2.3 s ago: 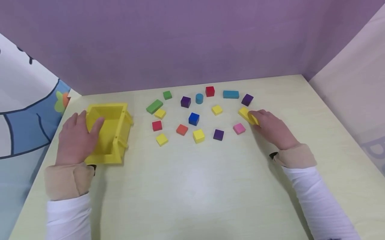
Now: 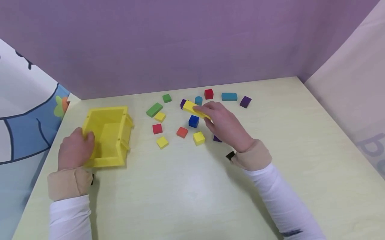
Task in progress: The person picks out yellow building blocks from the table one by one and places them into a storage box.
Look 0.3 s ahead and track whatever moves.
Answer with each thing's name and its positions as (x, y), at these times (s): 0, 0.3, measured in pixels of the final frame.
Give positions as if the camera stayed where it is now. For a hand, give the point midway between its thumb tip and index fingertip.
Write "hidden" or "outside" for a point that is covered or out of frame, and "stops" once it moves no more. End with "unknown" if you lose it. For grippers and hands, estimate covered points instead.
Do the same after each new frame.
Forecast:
long yellow block: (195, 110) (187, 109)
right hand: (198, 116) (190, 115)

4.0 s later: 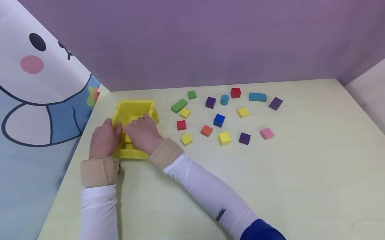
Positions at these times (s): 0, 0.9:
right hand: (130, 136) (147, 131)

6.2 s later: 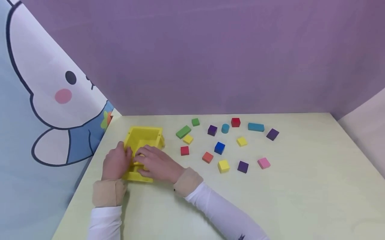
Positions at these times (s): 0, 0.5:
right hand: (134, 166) (156, 161)

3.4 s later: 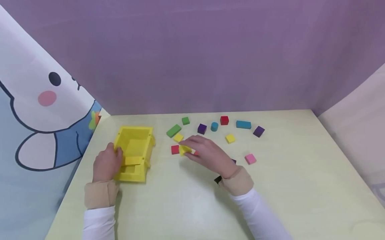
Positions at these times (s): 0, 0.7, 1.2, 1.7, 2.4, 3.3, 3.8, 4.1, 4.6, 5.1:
yellow cube: (185, 150) (158, 159) (139, 159) (130, 164) (132, 164) (133, 162) (137, 163) stops
right hand: (181, 152) (152, 162) (134, 161) (127, 167) (130, 168) (131, 164) (141, 153) (156, 144) (169, 138) (173, 142)

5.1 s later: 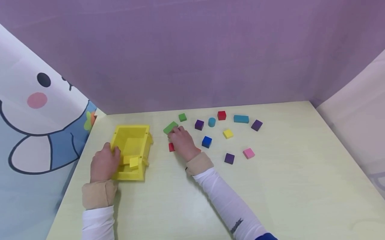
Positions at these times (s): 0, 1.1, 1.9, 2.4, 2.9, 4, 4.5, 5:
small yellow block: hidden (173, 138) (166, 133) (156, 135) (146, 139) (127, 162) (123, 163) (123, 165)
right hand: (170, 140) (171, 138) (164, 134) (155, 136) (143, 139) (127, 163) (122, 165) (123, 166)

